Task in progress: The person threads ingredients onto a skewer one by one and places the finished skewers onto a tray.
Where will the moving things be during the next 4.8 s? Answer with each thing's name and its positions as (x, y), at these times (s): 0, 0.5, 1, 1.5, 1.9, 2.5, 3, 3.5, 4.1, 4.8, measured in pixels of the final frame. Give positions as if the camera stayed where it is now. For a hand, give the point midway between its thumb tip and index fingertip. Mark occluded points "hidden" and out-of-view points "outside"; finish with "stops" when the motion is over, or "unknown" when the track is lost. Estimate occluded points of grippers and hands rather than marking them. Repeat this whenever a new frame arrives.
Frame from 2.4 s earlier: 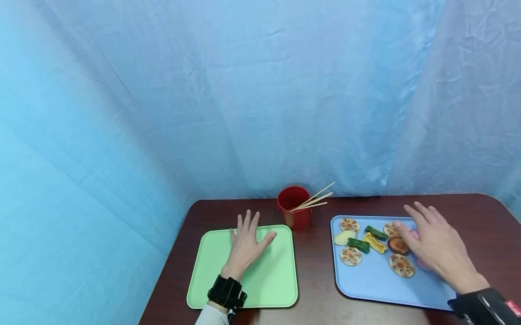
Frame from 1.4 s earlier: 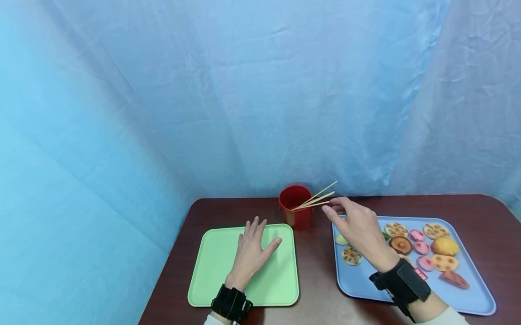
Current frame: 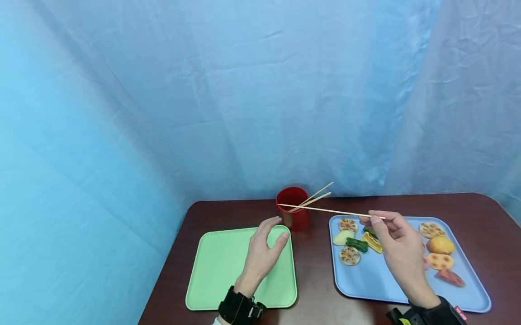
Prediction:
bamboo skewer: (331, 210) (307, 219) (295, 225) (282, 225) (288, 217) (301, 240) (302, 243) (301, 244) (299, 241) (301, 249)
lotus root slice: (349, 255) (349, 255) (349, 255) (349, 255) (349, 255) (349, 255) (345, 257) (349, 259) (356, 257) (358, 242)
left hand: (286, 225) (306, 224) (310, 227) (298, 229) (294, 238) (289, 248) (288, 253) (288, 255) stops
right hand: (371, 214) (350, 228) (338, 234) (339, 232) (355, 239) (346, 253) (344, 253) (348, 259) (351, 256) (358, 231)

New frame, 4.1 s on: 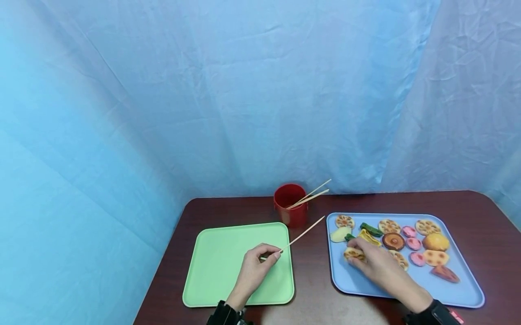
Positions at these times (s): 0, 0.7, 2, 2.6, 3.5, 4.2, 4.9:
bamboo skewer: (296, 238) (299, 246) (309, 249) (311, 250) (311, 251) (319, 250) (331, 242)
lotus root slice: (353, 254) (355, 238) (354, 229) (354, 230) (352, 232) (347, 235) (340, 233)
left hand: (283, 252) (286, 255) (291, 257) (295, 259) (296, 258) (304, 258) (317, 254)
right hand: (348, 253) (355, 228) (359, 220) (358, 220) (356, 223) (348, 231) (342, 232)

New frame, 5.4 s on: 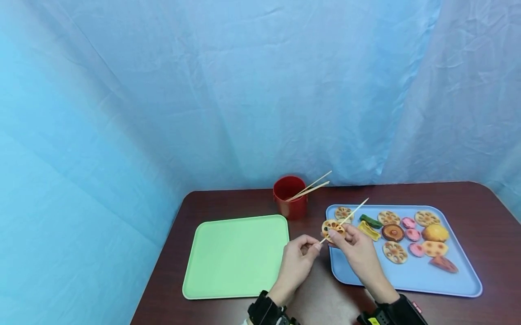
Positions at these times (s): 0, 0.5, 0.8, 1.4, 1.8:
bamboo skewer: (336, 228) (337, 228) (335, 229) (318, 229) (316, 231)
lotus root slice: (333, 230) (333, 231) (328, 235) (313, 236) (310, 237)
left hand: (322, 245) (324, 244) (324, 246) (308, 245) (305, 247)
right hand: (332, 227) (330, 227) (326, 231) (351, 220) (356, 220)

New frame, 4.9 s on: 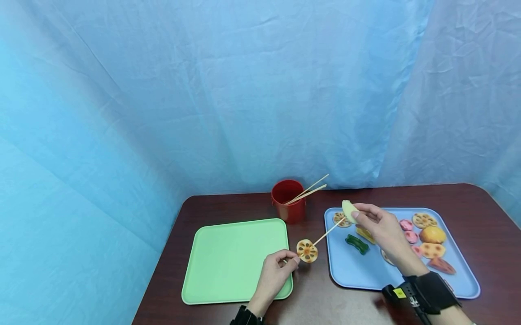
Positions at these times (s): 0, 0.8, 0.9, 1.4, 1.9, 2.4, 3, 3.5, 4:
pale yellow vegetable slice: (350, 211) (346, 213) (345, 214) (342, 218) (335, 226) (329, 234) (327, 237) (318, 234) (316, 234)
right hand: (354, 208) (350, 211) (349, 211) (347, 213) (339, 220) (332, 230) (336, 226) (348, 213) (342, 214)

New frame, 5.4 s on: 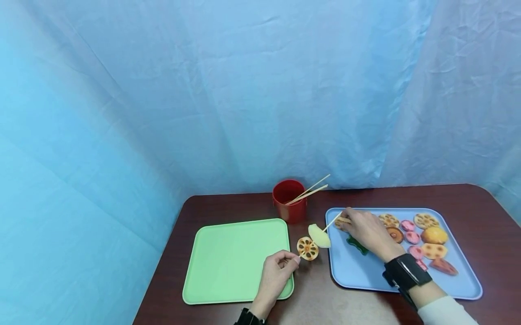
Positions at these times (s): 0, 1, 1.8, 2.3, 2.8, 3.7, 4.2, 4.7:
lotus root slice: (343, 222) (351, 219) (352, 208) (353, 208) (348, 211) (337, 223) (334, 227) (333, 227)
right hand: (342, 222) (352, 211) (355, 201) (356, 202) (353, 203) (342, 218) (339, 223) (338, 223)

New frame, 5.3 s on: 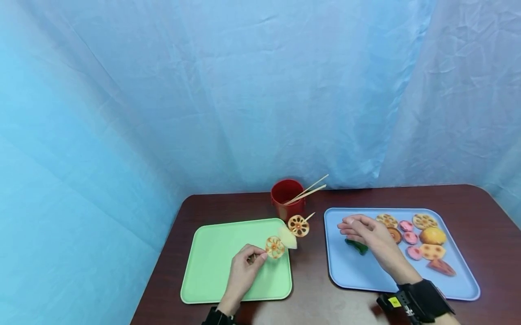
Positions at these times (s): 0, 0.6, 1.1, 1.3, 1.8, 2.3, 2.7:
bamboo skewer: (283, 242) (242, 234) (216, 245) (210, 247) (203, 251) stops
lotus root slice: (275, 248) (237, 243) (213, 253) (207, 256) (201, 259) stops
pale yellow vegetable slice: (287, 237) (244, 229) (217, 239) (210, 242) (203, 246) stops
lotus root slice: (299, 226) (249, 214) (220, 225) (213, 230) (205, 234) stops
left hand: (270, 253) (235, 254) (213, 264) (207, 268) (202, 272) (197, 260) (234, 240)
right hand: (346, 217) (348, 219) (346, 220) (346, 220) (346, 221) (351, 221) (361, 220)

